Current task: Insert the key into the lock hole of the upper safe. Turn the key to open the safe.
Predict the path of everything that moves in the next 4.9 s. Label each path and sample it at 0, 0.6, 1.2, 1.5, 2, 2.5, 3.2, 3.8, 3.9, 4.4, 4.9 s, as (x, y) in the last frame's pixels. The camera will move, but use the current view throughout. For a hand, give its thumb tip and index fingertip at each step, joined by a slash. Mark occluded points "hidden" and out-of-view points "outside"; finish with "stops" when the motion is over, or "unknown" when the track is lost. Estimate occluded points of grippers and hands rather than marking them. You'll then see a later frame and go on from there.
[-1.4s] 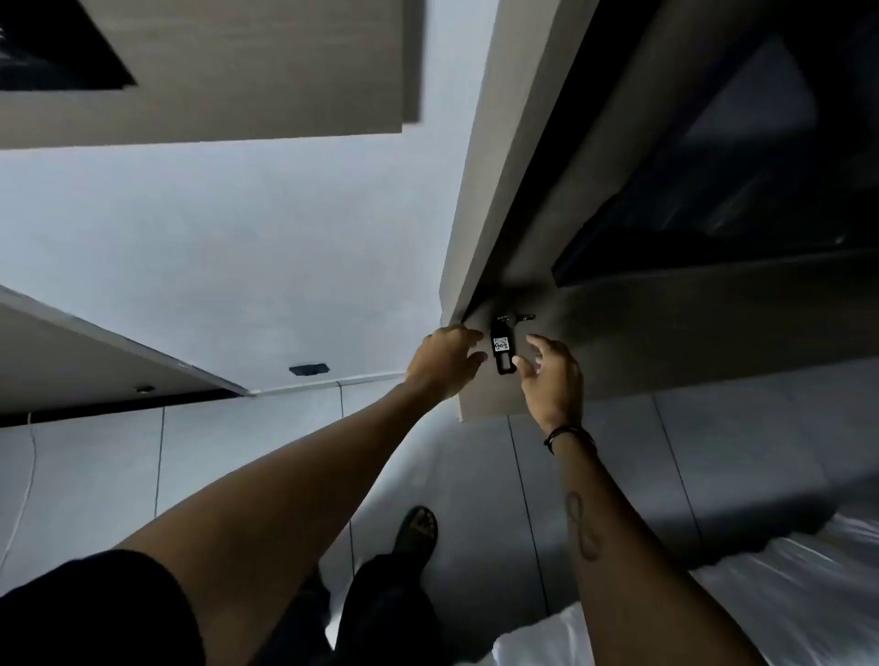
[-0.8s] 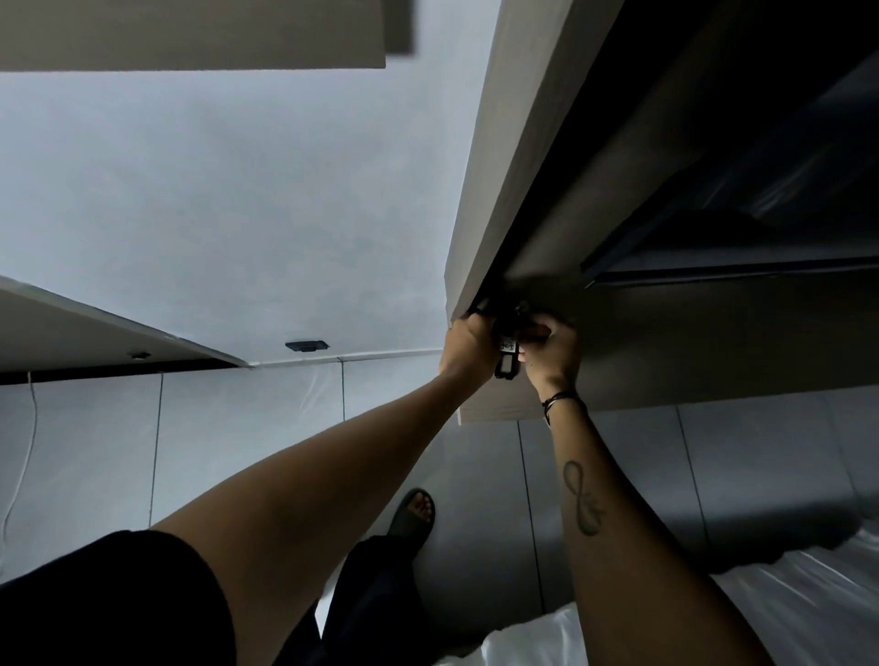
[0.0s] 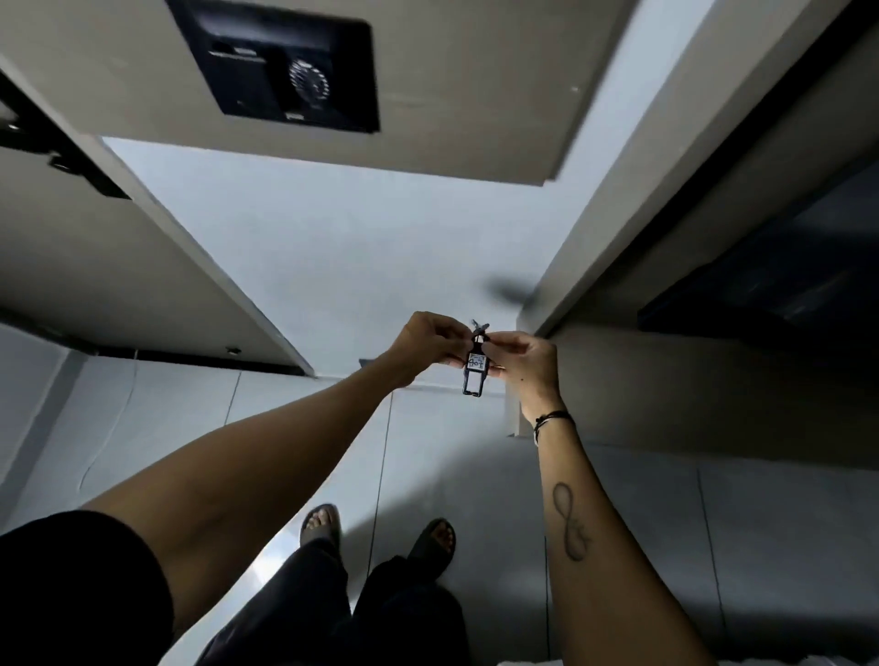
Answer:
key ring with black QR-code key tag: (477, 361) (238, 196) outside outside outside outside outside (205, 12) (204, 13) (188, 7) (185, 11)
left hand: (463, 354)/(465, 349) (217, 187)/(221, 166) outside outside outside outside outside outside outside outside outside
right hand: (484, 352)/(488, 346) (254, 176)/(262, 162) outside outside outside outside outside outside outside outside outside

